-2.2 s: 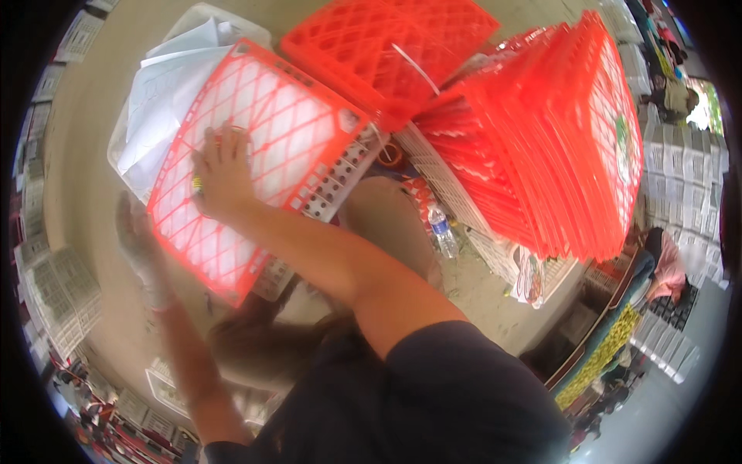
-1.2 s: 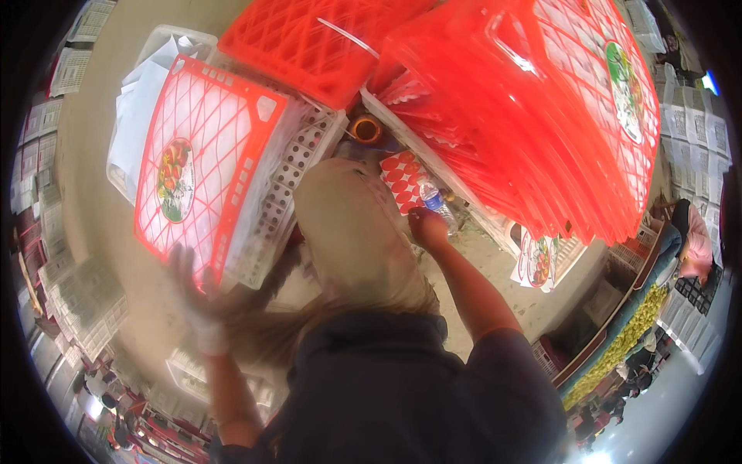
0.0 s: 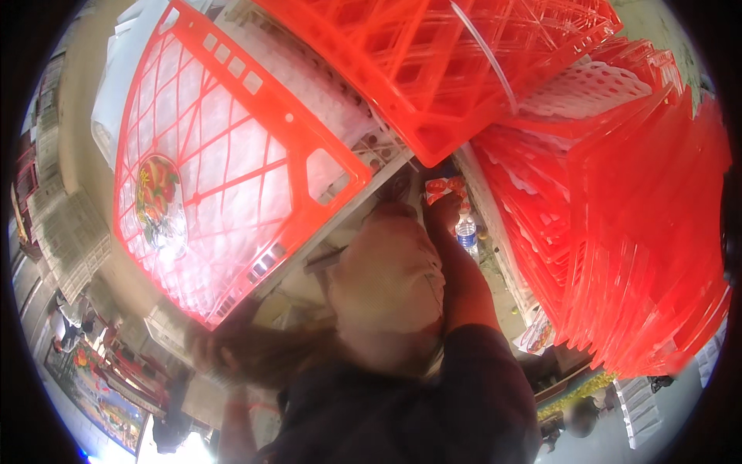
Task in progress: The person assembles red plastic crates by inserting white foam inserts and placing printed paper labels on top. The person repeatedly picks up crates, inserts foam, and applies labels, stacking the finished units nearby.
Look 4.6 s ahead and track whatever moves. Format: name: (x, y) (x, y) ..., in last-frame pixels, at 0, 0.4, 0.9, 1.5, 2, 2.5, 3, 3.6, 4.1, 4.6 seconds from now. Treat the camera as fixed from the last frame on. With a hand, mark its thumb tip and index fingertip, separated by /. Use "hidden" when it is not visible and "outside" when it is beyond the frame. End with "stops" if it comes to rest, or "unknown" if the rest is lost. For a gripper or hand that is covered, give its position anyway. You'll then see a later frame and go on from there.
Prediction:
sheet of small red oval stickers: (445, 191) (444, 197) (461, 226) outside outside outside outside outside outside outside
small red oval sticker: hidden hidden hidden hidden (222, 366) (234, 363) (247, 359) (199, 100) (182, 131) (165, 146)
left hand: (223, 346)/(210, 334) (223, 345)/(210, 333) (222, 341)/(210, 330) (344, 423)/(314, 375) (235, 373)/(238, 352) (243, 366)/(242, 348) (260, 365)/(256, 351) (246, 369)/(240, 348) (239, 362)/(236, 344) (233, 371)/(230, 348)
right hand: (421, 197)/(459, 191) (435, 215)/(438, 205) (463, 227)/(470, 226) (398, 358)/(403, 355) (258, 354)/(242, 309) (249, 370)/(232, 366) (259, 353)/(256, 342) (193, 112)/(196, 91) (208, 175)/(212, 105) (237, 325)/(215, 295)

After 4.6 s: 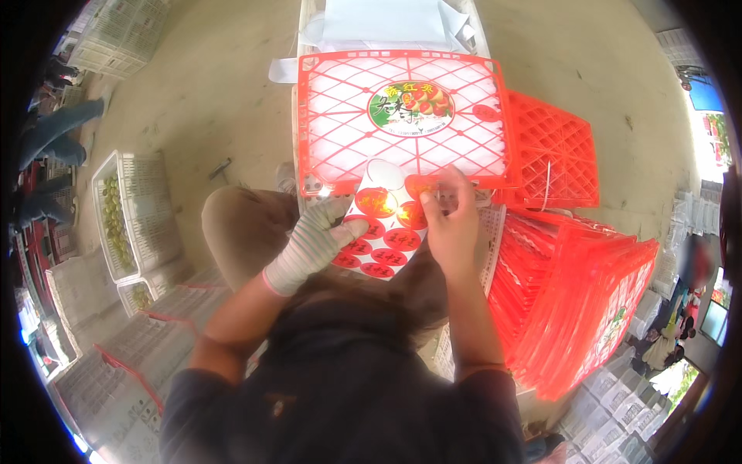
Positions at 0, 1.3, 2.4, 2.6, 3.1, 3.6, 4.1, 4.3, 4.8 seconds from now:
red plastic lattice crate lid: (406, 117) (406, 117) (406, 117) (409, 99) (596, 19) (619, 305) stops
sheet of small red oval stickers: (384, 226) (303, 238) (316, 252) (317, 255) (316, 252) (333, 252) (326, 254) (322, 254) (337, 259)
large oval fruit label: (410, 108) (410, 108) (410, 108) (419, 76) (566, 221) (620, 321) (626, 313) stops
small red oval sticker: (486, 113) (486, 113) (486, 113) (496, 84) hidden hidden hidden hidden hidden
small red oval sticker: (376, 203) (360, 103) (344, 117) (340, 83) hidden hidden hidden hidden hidden
left hand: (365, 224)/(376, 208) (280, 235)/(288, 224) (299, 244)/(305, 236) (300, 244)/(307, 236) (299, 243)/(304, 233) (323, 231)/(334, 224) (317, 236)/(325, 227) (311, 239)/(314, 231) (325, 239)/(334, 231)
right hand: (425, 194)/(447, 169) (355, 107)/(354, 100) (427, 186)/(423, 158) (464, 139)/(452, 112) (668, 122)/(675, 98) (586, 362)/(597, 351) (525, 215)/(532, 199) (522, 196)/(524, 179) (540, 203)/(550, 168)

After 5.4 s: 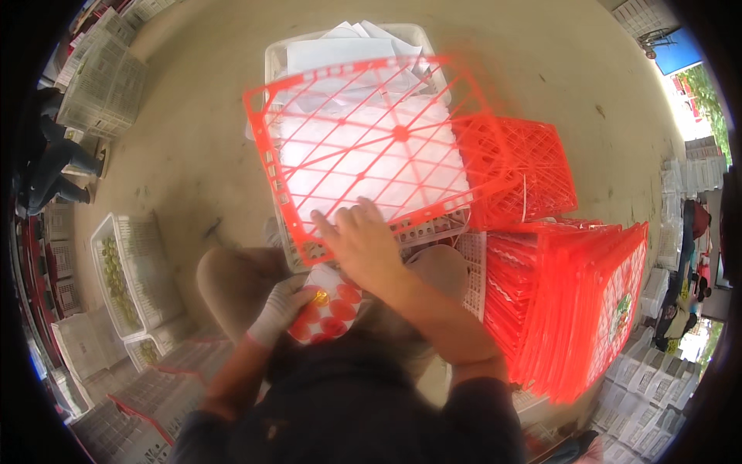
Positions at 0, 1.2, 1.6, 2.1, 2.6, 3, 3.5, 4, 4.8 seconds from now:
red plastic lattice crate lid: (397, 137) (374, 157) stops
sheet of small red oval stickers: (326, 306) (323, 259) (327, 301) (330, 310) (314, 275) (294, 289) (292, 276) (329, 258) (332, 270)
small red oval sticker: hidden (302, 264) (309, 271) (320, 280) (324, 220) (305, 181) stops
small red oval sticker: hidden (298, 288) (297, 289) (296, 290) (295, 291) (276, 301) (273, 288) (312, 260) (333, 280)
left hand: (315, 293)/(321, 283) (289, 287)/(297, 275) (313, 295)/(321, 286) (316, 292)/(321, 281) (291, 290)/(297, 274) (271, 297)/(277, 287) (270, 288)/(273, 276) (308, 281)/(315, 269) (333, 298)/(332, 287)
right hand: (339, 236)/(321, 212) (353, 258)/(350, 240) (329, 287)/(330, 268) (331, 279)/(330, 273) (335, 213)/(336, 215) (314, 188)/(308, 179) (328, 226)/(336, 210) (352, 260)/(356, 239) (346, 280)/(346, 274)

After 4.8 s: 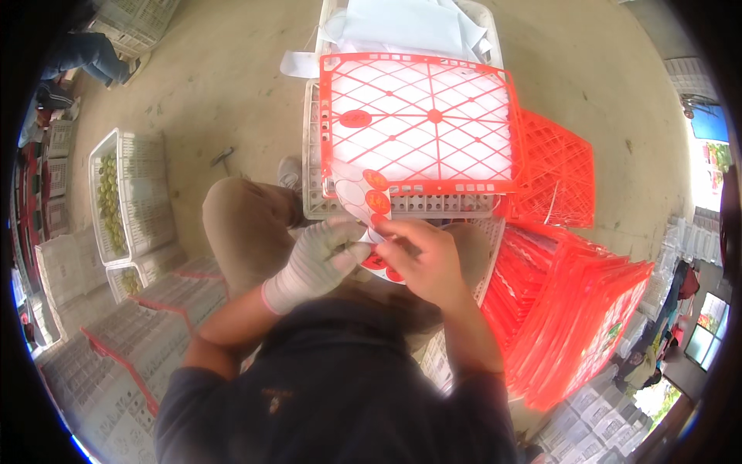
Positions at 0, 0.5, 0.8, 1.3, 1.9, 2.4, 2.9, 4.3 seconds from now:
sheet of small red oval stickers: (370, 223) (397, 215) (382, 224) (295, 178) (325, 191) (322, 182) stops
sheet of large oval fruit labels: hidden hidden hidden hidden (495, 380) (463, 374) hidden (418, 288)
small red oval sticker: (373, 234) (517, 119) (490, 125) (498, 123) stops
left hand: (363, 254)/(364, 242) (345, 250)/(356, 240) (333, 252)/(344, 238) (292, 205)/(291, 200) (312, 199)/(306, 195) (315, 221)/(308, 211) (332, 240)/(322, 220) (347, 260)/(367, 249)
right hand: (384, 238)/(385, 231) (516, 124)/(517, 122) (476, 135)/(485, 124) (478, 156)/(480, 147) (456, 293)/(465, 286) (441, 371)/(457, 380) (466, 336)/(481, 341) (452, 342)/(453, 328)

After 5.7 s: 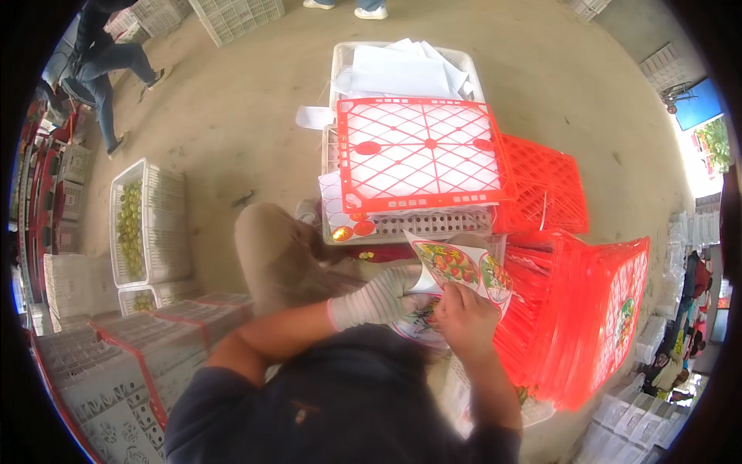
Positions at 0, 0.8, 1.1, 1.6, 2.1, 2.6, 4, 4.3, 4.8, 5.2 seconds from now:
red plastic lattice crate lid: (428, 146) (428, 146) (428, 146) (428, 146) (428, 146) (425, 151) (623, 312) (623, 319) (629, 310) (629, 310)
sheet of large oval fruit labels: (452, 290) (434, 274) (434, 282) (419, 273) (425, 272) (439, 266) (454, 285) (451, 284) (458, 280) (468, 277)
large oval fruit label: (446, 262) (489, 222) (481, 124) (422, 147) (425, 148) (425, 148) (626, 322) (626, 326) (632, 315) (632, 315)
left hand: (425, 302)/(444, 278) (395, 288)/(404, 274) (389, 291)/(395, 286) (391, 288)/(396, 287) (388, 287)/(393, 281) (411, 273)/(421, 258) (381, 280)/(392, 274) (378, 280)/(389, 274) (383, 277)/(391, 273) (394, 288)/(403, 273)
right hand: (447, 295)/(449, 288) (514, 226)/(509, 226) (497, 135)/(498, 132) (414, 152)/(425, 134) (398, 151)/(419, 129) (432, 203)/(425, 185) (605, 356)/(616, 341) (588, 356)/(605, 339) (541, 239)/(545, 225) (515, 223)/(516, 209)

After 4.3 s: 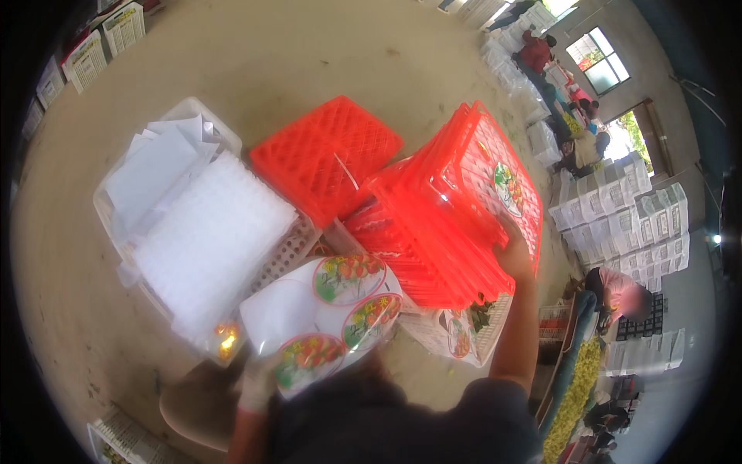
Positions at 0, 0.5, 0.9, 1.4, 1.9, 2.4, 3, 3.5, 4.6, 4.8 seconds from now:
red plastic lattice crate lid: (328, 153) (328, 153) (328, 153) (328, 147) (318, 120) (182, 222) (188, 249) (203, 241) stops
sheet of large oval fruit labels: (321, 321) (324, 317) (326, 315) (325, 315) (327, 311) (335, 303) (325, 305) (320, 322) (306, 292) (312, 290)
left hand: (280, 359)/(282, 346) (279, 356)/(281, 345) (292, 360)/(288, 339) (292, 355)/(289, 333) (293, 353)/(294, 332) (293, 350)/(292, 334) (287, 347)/(291, 332) (300, 391)/(298, 384) (294, 351)/(302, 345) (299, 351)/(304, 348)
right hand: (498, 240)/(500, 216) (358, 206)/(352, 191) (333, 202)/(324, 190) (335, 201)/(322, 189) (330, 167)/(315, 151) (214, 314)/(186, 302) (218, 330)/(195, 313) (312, 284)/(320, 255) (316, 359)/(305, 346) (316, 353)/(304, 339)

